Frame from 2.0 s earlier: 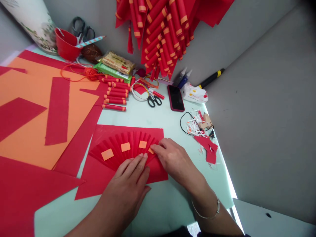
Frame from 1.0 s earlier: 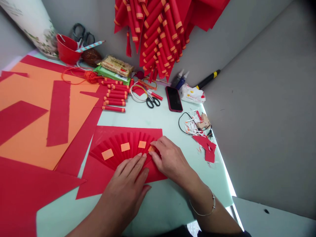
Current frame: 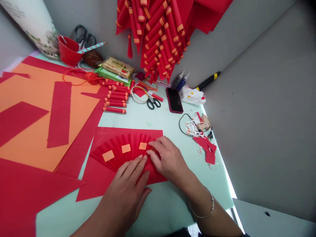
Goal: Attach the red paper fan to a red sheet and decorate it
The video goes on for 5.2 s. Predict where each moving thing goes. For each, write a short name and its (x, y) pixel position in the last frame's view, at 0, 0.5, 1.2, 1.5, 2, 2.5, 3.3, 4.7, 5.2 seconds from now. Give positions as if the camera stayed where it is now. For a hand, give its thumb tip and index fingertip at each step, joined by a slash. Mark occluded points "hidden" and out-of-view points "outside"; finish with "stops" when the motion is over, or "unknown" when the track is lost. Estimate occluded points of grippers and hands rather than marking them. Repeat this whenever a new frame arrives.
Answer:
left hand: (150, 183)/(151, 171) (148, 182)/(148, 168) (148, 183)/(148, 169) (149, 184)/(149, 169) (149, 183)/(149, 170) (150, 184)/(150, 172) (165, 232)/(160, 231) (122, 224)/(130, 211) (123, 222)/(124, 200)
right hand: (151, 150)/(148, 145) (147, 153)/(141, 146) (145, 153)/(140, 145) (145, 153)/(141, 144) (148, 150)/(143, 143) (153, 146)/(148, 138) (163, 137)/(158, 135) (164, 135)/(159, 134) (164, 133)/(158, 133)

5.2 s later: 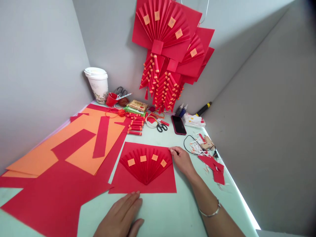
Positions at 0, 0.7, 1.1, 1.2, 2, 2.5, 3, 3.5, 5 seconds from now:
left hand: (142, 221)/(142, 202) (144, 216)/(144, 197) (144, 214)/(145, 198) (144, 215)/(145, 198) (165, 185)/(166, 174) (161, 185)/(162, 174) stops
right hand: (172, 149)/(168, 150) (174, 148)/(170, 149) (174, 148)/(170, 149) (174, 148)/(170, 149) (173, 152)/(171, 153) (167, 162)/(168, 158) stops

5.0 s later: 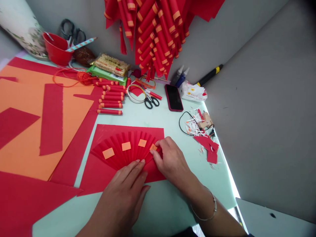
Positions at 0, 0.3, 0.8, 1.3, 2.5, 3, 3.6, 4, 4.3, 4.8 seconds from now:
right hand: (154, 150)/(156, 148) (155, 150)/(156, 148) (154, 152)/(153, 149) (154, 152)/(152, 148) (164, 147)/(160, 146) (158, 150)/(158, 147) (155, 150)/(157, 148) (155, 150)/(157, 148) (155, 150)/(157, 148) (164, 145)/(161, 141)

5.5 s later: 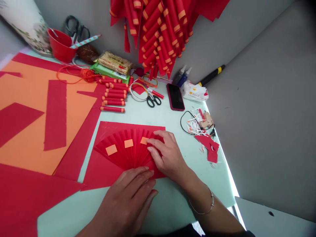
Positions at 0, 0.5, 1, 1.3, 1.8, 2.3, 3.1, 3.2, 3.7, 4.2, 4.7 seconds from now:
left hand: (153, 190)/(158, 182) (153, 189)/(158, 183) (152, 190)/(158, 184) (152, 190)/(158, 183) (151, 190)/(156, 184) (148, 188)/(153, 179) stops
right hand: (151, 147)/(146, 140) (148, 148)/(143, 141) (148, 148)/(142, 141) (148, 147)/(143, 140) (153, 146)/(150, 140) (146, 143)/(146, 139) (147, 143)/(145, 142) (146, 142)/(145, 141) (146, 143)/(145, 142) (146, 142)/(145, 142) (140, 142)/(138, 141)

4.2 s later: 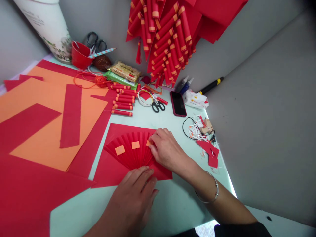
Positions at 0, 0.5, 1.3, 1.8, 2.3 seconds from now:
left hand: (154, 187)/(159, 179) (154, 187)/(158, 178) (153, 187)/(157, 179) (156, 190)/(161, 184) (165, 211)/(169, 203)
right hand: (152, 144)/(151, 144) (148, 144)/(146, 142) (137, 146)/(137, 146) (135, 147)/(134, 145) (146, 137)/(142, 133)

